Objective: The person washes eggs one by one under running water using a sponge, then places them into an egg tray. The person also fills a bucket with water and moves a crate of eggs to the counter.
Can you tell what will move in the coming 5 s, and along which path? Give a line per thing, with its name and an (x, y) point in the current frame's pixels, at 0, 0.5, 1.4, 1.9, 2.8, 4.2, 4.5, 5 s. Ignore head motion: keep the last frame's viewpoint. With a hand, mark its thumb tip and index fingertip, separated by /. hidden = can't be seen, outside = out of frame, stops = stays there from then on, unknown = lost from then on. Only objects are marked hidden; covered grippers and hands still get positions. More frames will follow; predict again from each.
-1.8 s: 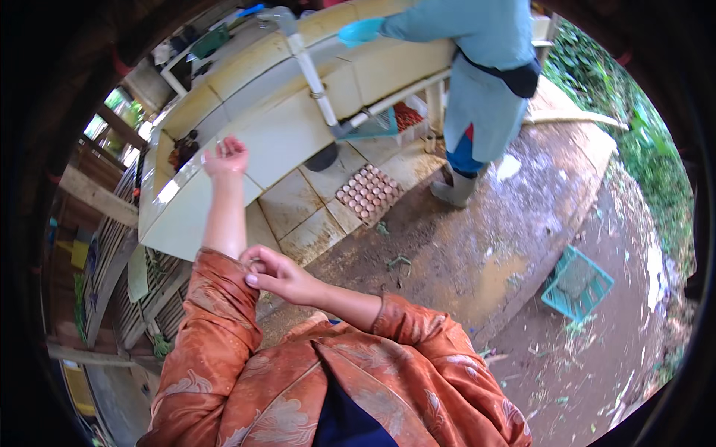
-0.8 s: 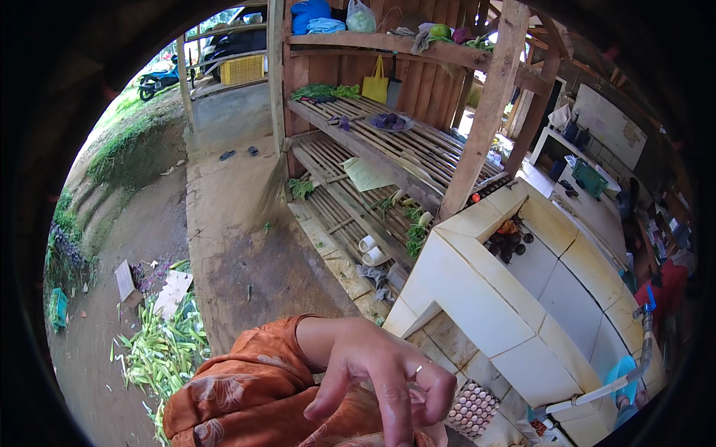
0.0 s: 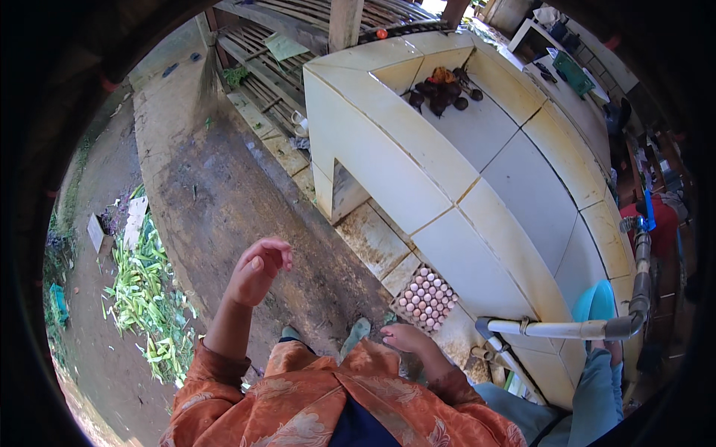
large black bucket: (462, 248) (462, 248) (462, 248) (475, 243) (420, 239) stops
small black bucket with yellow and blue handle: hidden hidden (452, 285) (452, 285) (452, 285) (452, 285) (452, 285) (473, 265)
teal perforated plastic lid: (500, 291) (500, 291) (500, 291) (500, 291) (500, 291) (509, 287) (511, 280) (493, 273)
left hand: (255, 261)/(285, 246) (247, 312)/(250, 309) (280, 272)/(281, 265) (254, 294)/(252, 289) (260, 299)/(259, 292) (273, 298)/(274, 291) (276, 306)/(276, 299) (293, 296)/(295, 290)
right hand: (386, 340)/(383, 331) (380, 340)/(378, 337) (468, 281)/(464, 279) (488, 238)/(489, 239) (427, 260)/(430, 256) (519, 273)/(524, 276) (518, 266)/(520, 270) (506, 268)/(506, 267)

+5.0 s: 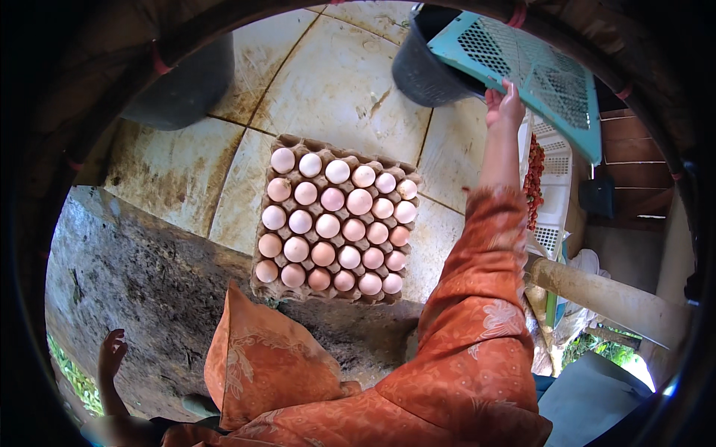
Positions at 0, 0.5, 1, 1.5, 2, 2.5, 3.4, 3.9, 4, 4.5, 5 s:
large black bucket: (181, 84) (181, 84) (181, 84) (181, 84) (181, 84) (96, 110) (106, 160) (119, 166) (119, 164) (113, 102) (135, 79)
small black bucket with yellow and blue handle: (431, 65) (415, 56) (415, 56) (395, 52) (406, 80) (419, 24) (73, 65) (59, 83) (66, 75) outside hidden
teal perforated plastic lid: (526, 73) (527, 88) (548, 191) (569, 267) stops
bunch of small carrots: hidden (402, 64) (402, 64) (394, 72) (419, 80) (416, 27) (108, 189) (138, 176) (136, 173) hidden hidden
left hand: (122, 347)/(120, 332) (117, 354)/(113, 339) (121, 352)/(117, 338) (60, 205)/(77, 188) (98, 91)/(108, 93) (101, 209)/(102, 200) (121, 234)/(117, 217) (126, 249)/(121, 227) (123, 243)/(119, 224) (97, 177)/(99, 174) (59, 202)/(93, 161)
right hand: (506, 80)/(504, 79) (549, 134)/(546, 125) (522, 155)/(506, 152) (442, 88)/(455, 82) (492, 163)/(515, 139) (566, 192)/(610, 160) (120, 161)/(112, 183) (112, 197)/(108, 216) (118, 165)/(111, 189) outside (47, 214)/(41, 246)

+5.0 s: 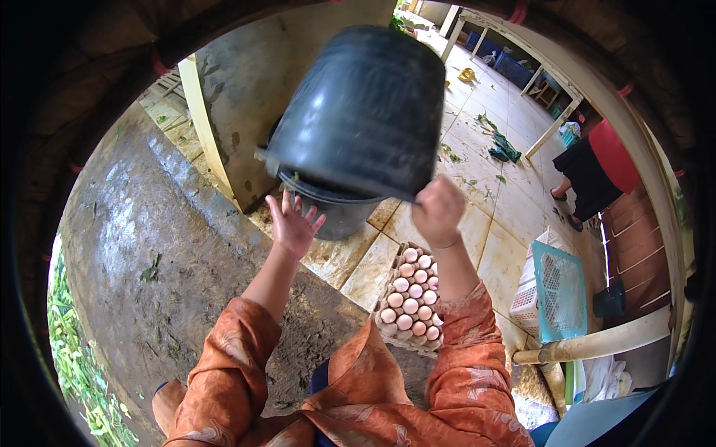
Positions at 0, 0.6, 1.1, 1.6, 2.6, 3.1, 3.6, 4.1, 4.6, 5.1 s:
small black bucket with yellow and blue handle: (360, 114) (248, 250) (264, 290) (297, 285) (232, 260) (216, 263) (235, 271) stops
left hand: (265, 196)/(287, 194) (168, 277)/(186, 256) (198, 297)/(211, 288) (225, 288)/(238, 283) (190, 298)/(199, 290) (183, 312)/(193, 304) (340, 289)/(340, 295) (369, 291)/(367, 299) (367, 290)/(366, 297) (379, 282)/(378, 293)
right hand: (406, 202)/(417, 208) (284, 320)/(292, 317) (382, 293)/(389, 284) (404, 309)/(411, 296) (415, 307)/(422, 294) (490, 320)/(486, 319) (474, 313)/(462, 315) (444, 298)/(450, 284) (482, 299)/(481, 296) (468, 316)/(452, 315)

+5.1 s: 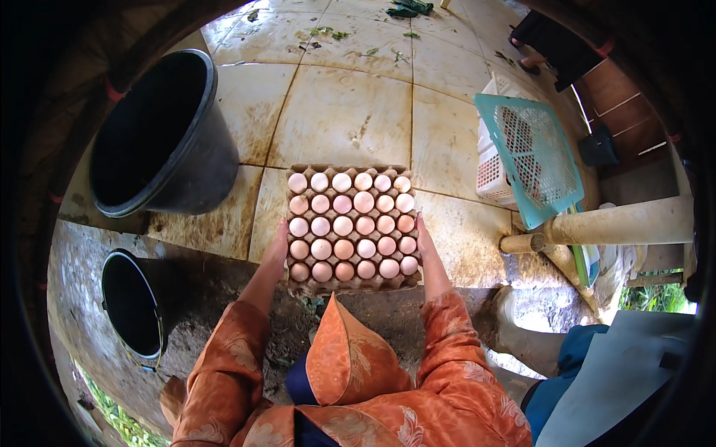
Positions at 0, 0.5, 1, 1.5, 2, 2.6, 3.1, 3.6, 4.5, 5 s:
stacked cardboard trays of eggs: (352, 227) (339, 240) (306, 242) (311, 301) (163, 446) hidden hidden hidden hidden hidden
left hand: (282, 220)/(295, 229) (272, 241)/(298, 237) (221, 268)/(244, 257) (211, 361)/(237, 350) unknown
right hand: (417, 212)/(400, 215) (408, 218)/(391, 218) (380, 202)/(365, 209) (406, 233)/(391, 235) outside/(231, 379) unknown

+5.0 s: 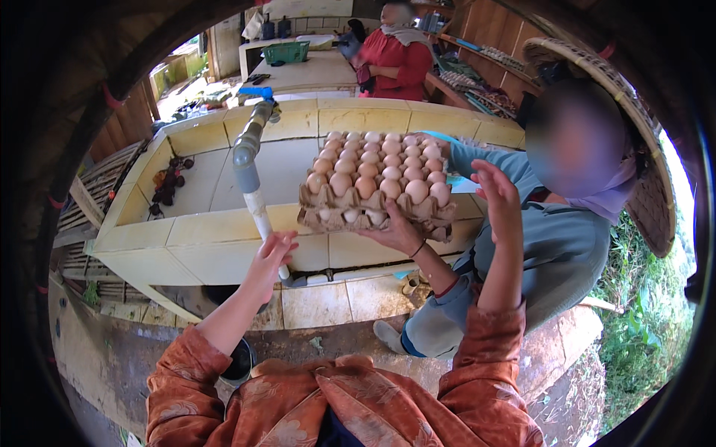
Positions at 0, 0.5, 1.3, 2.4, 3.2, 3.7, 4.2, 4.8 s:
small black bucket with yellow and blue handle: (237, 361) (237, 361) (237, 361) (251, 359) (83, 250) (229, 144) (271, 174) (299, 184)
blue tap lever: (256, 92) (256, 92) (256, 92) (256, 92) (256, 92) (277, 99) stops
left hand: (285, 238)/(294, 237) (253, 342)/(259, 344) (229, 377)/(231, 374) (240, 379)/(242, 379) (38, 293)/(42, 282) (177, 127)/(182, 131) (224, 138)/(225, 145) (242, 147)/(244, 156)
right hand: (481, 174)/(474, 167) (361, 349)/(346, 337) (307, 356)/(302, 348) (310, 375)/(313, 371) (229, 117)/(242, 112) (271, 99)/(286, 99) (303, 148)/(304, 151) (289, 168)/(289, 159)

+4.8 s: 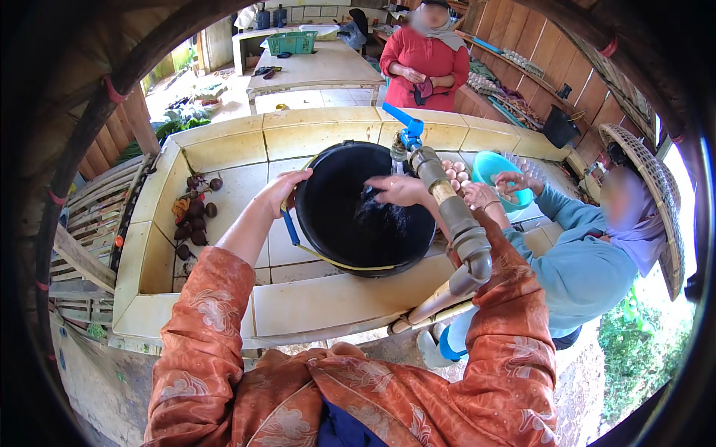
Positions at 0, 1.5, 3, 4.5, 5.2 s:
small black bucket with yellow and blue handle: (364, 209) (353, 209) (324, 184) (312, 201) (332, 192)
left hand: (309, 171)/(311, 182) (293, 197)/(290, 190) (270, 176)/(266, 176) (266, 222)/(252, 226) (324, 139)/(347, 123)
right hand: (374, 199)/(365, 185) (371, 201)/(356, 187) (382, 175)/(370, 167) (379, 195)/(371, 182) (393, 194)/(386, 182)

